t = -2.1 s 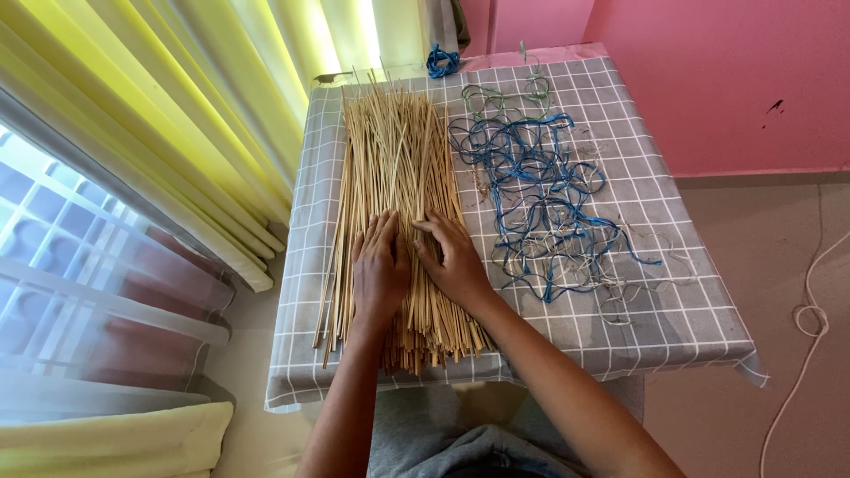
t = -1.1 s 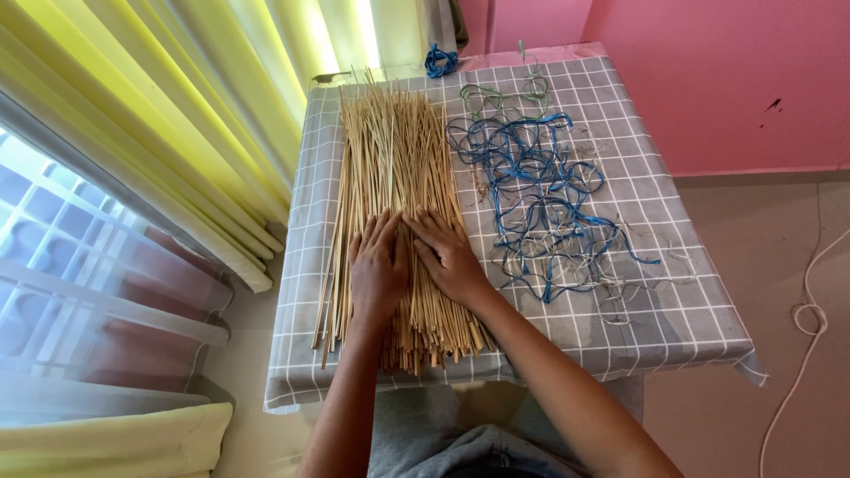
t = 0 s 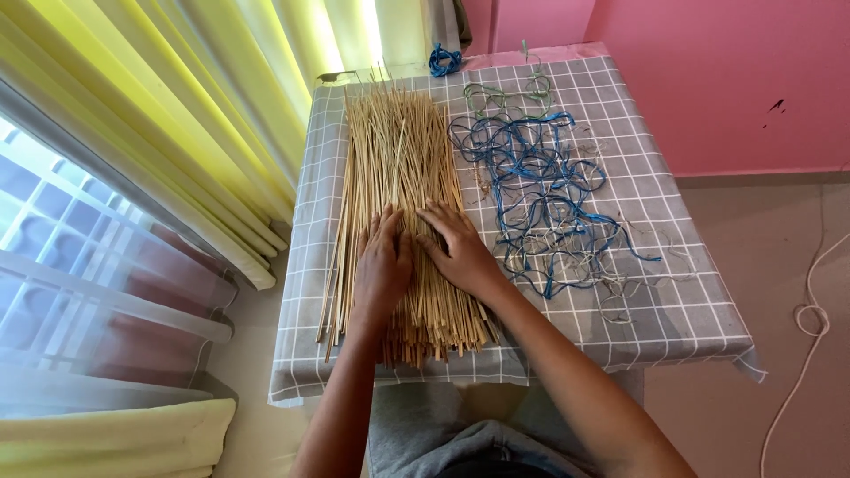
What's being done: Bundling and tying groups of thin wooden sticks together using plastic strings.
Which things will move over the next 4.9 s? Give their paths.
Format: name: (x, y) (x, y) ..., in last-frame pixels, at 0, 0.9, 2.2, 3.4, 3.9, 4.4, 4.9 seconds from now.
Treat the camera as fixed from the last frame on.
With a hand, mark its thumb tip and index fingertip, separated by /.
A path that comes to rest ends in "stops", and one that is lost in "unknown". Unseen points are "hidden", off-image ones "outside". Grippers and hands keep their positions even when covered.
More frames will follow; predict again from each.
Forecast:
left hand: (411, 233)/(404, 213) (396, 228)/(383, 218) (390, 229)/(388, 225) (418, 235)/(418, 235) (426, 259)/(419, 256) (431, 255)/(422, 257) (419, 258)/(417, 259)
right hand: (417, 238)/(415, 211) (444, 229)/(441, 209) (469, 238)/(456, 225) (486, 287)/(474, 287) (516, 291)/(503, 285) (515, 291)/(502, 283) (499, 291)/(486, 283)

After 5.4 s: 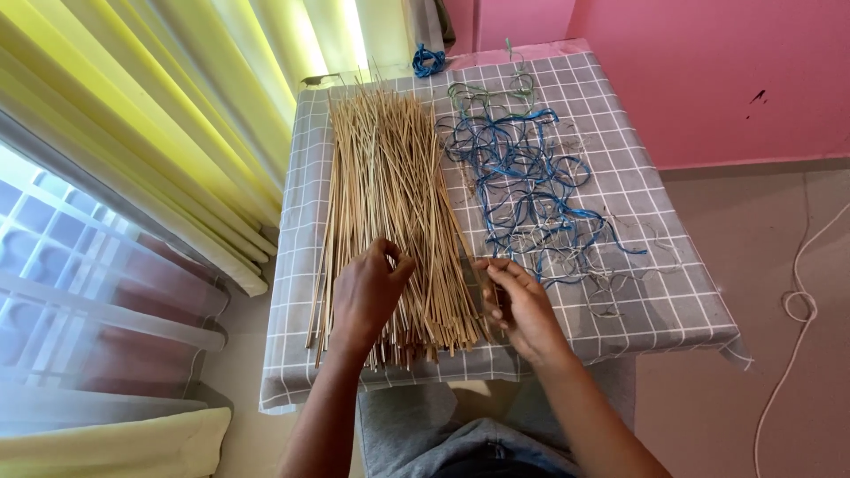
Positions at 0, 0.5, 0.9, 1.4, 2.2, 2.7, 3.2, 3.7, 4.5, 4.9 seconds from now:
small bunch of thin wooden sticks: hidden hidden hidden (420, 235) (502, 244) (484, 250) (479, 264) (494, 262) (489, 259) (527, 249)
left hand: (402, 264)/(399, 265) (402, 266)/(397, 266) (403, 262)/(404, 263) (413, 275)/(413, 276) (414, 264)/(400, 272) (406, 280)/(402, 283) (445, 304)/(438, 308) (411, 255)/(396, 263) (457, 302)/(453, 309) (437, 272)/(420, 265)
right hand: (495, 271)/(484, 266) (551, 244)/(540, 237) (526, 268)/(518, 262) (417, 247)/(410, 246) (504, 278)/(487, 279) (484, 283)/(460, 280) (475, 293)/(463, 296) (486, 299)/(467, 304) (484, 282)/(468, 295) (523, 276)/(506, 300)

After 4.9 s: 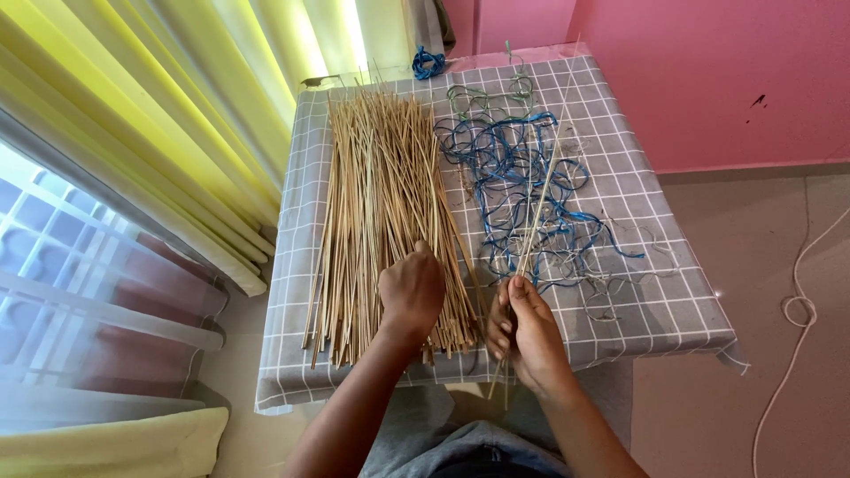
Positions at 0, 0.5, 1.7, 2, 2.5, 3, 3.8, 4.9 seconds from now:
small bunch of thin wooden sticks: (526, 250) (513, 251) (507, 241) (510, 246) (472, 261) (470, 259) (514, 224) (491, 238)
left hand: (436, 272)/(419, 264) (427, 268)/(415, 255) (460, 306)/(455, 311) (468, 306)/(463, 321) (478, 295)/(484, 286) (470, 290)/(476, 284) (519, 260)/(535, 243) (492, 261)/(494, 256)
right hand: (521, 276)/(504, 300) (511, 281)/(497, 304) (492, 264)/(466, 271) (498, 273)/(488, 298) (472, 314)/(460, 332) (473, 315)/(455, 326) (510, 280)/(487, 288) (513, 292)/(491, 305)

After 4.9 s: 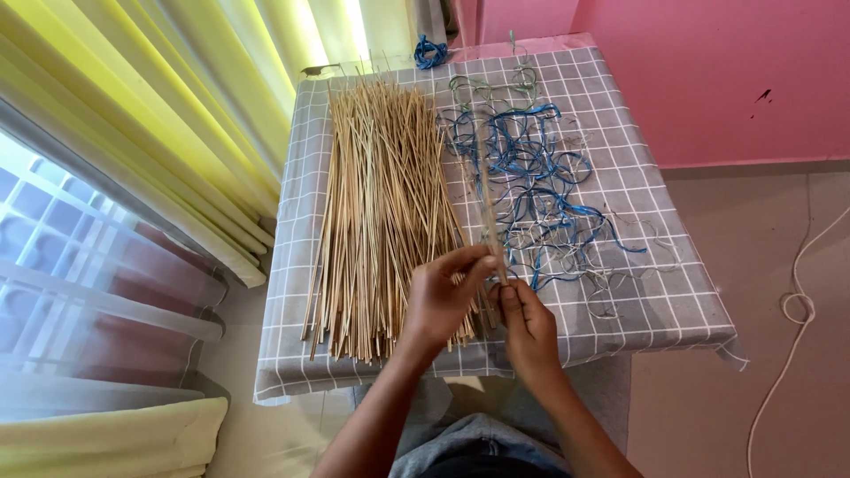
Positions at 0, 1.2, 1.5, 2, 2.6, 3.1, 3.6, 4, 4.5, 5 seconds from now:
small bunch of thin wooden sticks: (491, 232) (335, 244) (359, 249) (363, 249) (362, 249) (397, 254) (359, 263) (347, 260) (360, 258) (370, 257)
left hand: (492, 255)/(494, 250) (346, 257)/(372, 262) (369, 271)/(392, 276) (375, 269)/(399, 274) (374, 268)/(400, 277) (406, 278)/(442, 283) (373, 287)/(399, 300) (354, 287)/(379, 296) (370, 287)/(393, 300) (380, 287)/(401, 302)
right hand: (513, 287)/(491, 300) (459, 261)/(457, 260) (452, 251)/(464, 254) (469, 264)/(472, 279) (486, 296)/(491, 320) (452, 334)/(455, 347) (433, 320)/(431, 325) (435, 249)/(446, 261) (439, 240)/(444, 254) (456, 283)/(457, 293)

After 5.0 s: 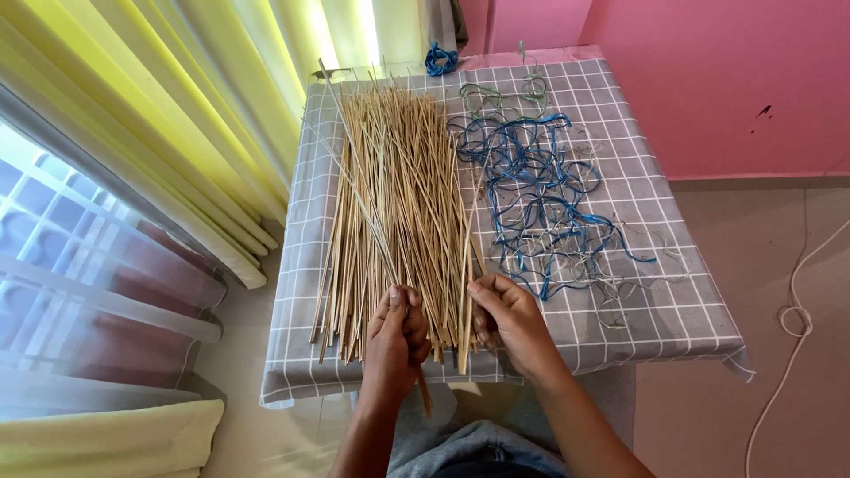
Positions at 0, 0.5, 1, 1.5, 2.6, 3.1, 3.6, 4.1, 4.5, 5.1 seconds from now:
small bunch of thin wooden sticks: (388, 259) (418, 256) (464, 255) (449, 254) (444, 259) (445, 264) (460, 263) (480, 254) (638, 225) (621, 225)
left hand: (398, 289)/(418, 305) (420, 284)/(449, 291) (464, 285)/(461, 291) (451, 285)/(456, 286) (447, 295)/(458, 303) (454, 301)/(473, 315) (463, 301)/(480, 300) (474, 308)/(497, 304) (565, 337)/(569, 352) (571, 299)/(583, 287)
right hand: (472, 287)/(474, 297) (471, 275)/(473, 284) (472, 271)/(471, 280) (463, 273)/(465, 273) (478, 262)/(478, 266) (514, 270)/(507, 266) (479, 316)/(480, 304) (486, 309)/(495, 287) (592, 273)/(577, 319) (579, 238)/(588, 293)

